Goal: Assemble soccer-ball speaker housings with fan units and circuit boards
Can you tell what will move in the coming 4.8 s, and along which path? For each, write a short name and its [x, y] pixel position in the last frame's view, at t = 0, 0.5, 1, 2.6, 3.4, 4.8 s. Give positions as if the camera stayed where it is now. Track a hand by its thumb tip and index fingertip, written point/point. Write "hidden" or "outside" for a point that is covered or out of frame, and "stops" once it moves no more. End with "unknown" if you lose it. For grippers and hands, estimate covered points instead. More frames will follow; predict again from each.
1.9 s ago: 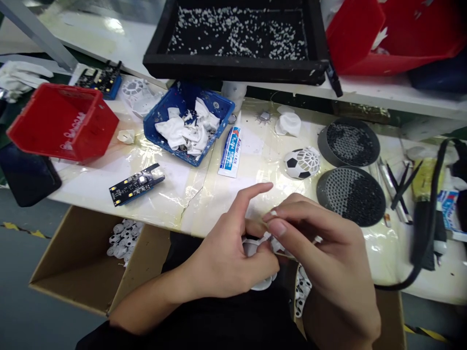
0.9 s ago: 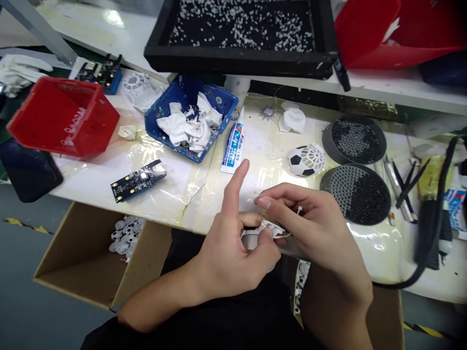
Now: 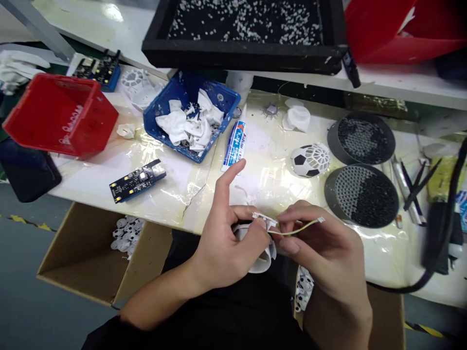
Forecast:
white housing half with wires: [257, 248] [254, 251] [260, 241] [247, 237] [259, 209] [275, 224]
soccer-ball shell half with lattice: [310, 159] [310, 159] [310, 159] [310, 159] [281, 240] [287, 244]
left hand: [270, 218]/[244, 164] [254, 206]/[244, 164] [264, 217]/[246, 164] [264, 209]/[238, 155] [227, 165]/[236, 135] [308, 227]/[328, 202]
right hand: [278, 237]/[280, 219] [266, 237]/[268, 232] [269, 221]/[272, 220] [290, 204]/[288, 195] [269, 254]/[320, 214] [269, 247]/[314, 241]

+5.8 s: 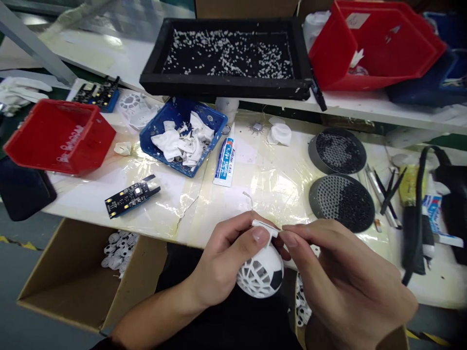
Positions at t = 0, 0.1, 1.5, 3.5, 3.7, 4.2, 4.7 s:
white housing half with wires: [261, 236] [262, 236] [249, 240] hidden hidden hidden hidden
left hand: [267, 226]/[279, 246] [267, 226]/[280, 246] [273, 247]/[279, 238] unknown
right hand: [282, 239]/[286, 234] [282, 236]/[285, 233] [274, 250]/[278, 246] unknown

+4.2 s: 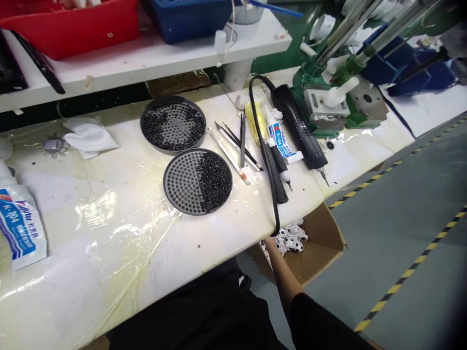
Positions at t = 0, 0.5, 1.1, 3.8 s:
soccer-ball speaker with teal base: hidden outside outside [15, 318]

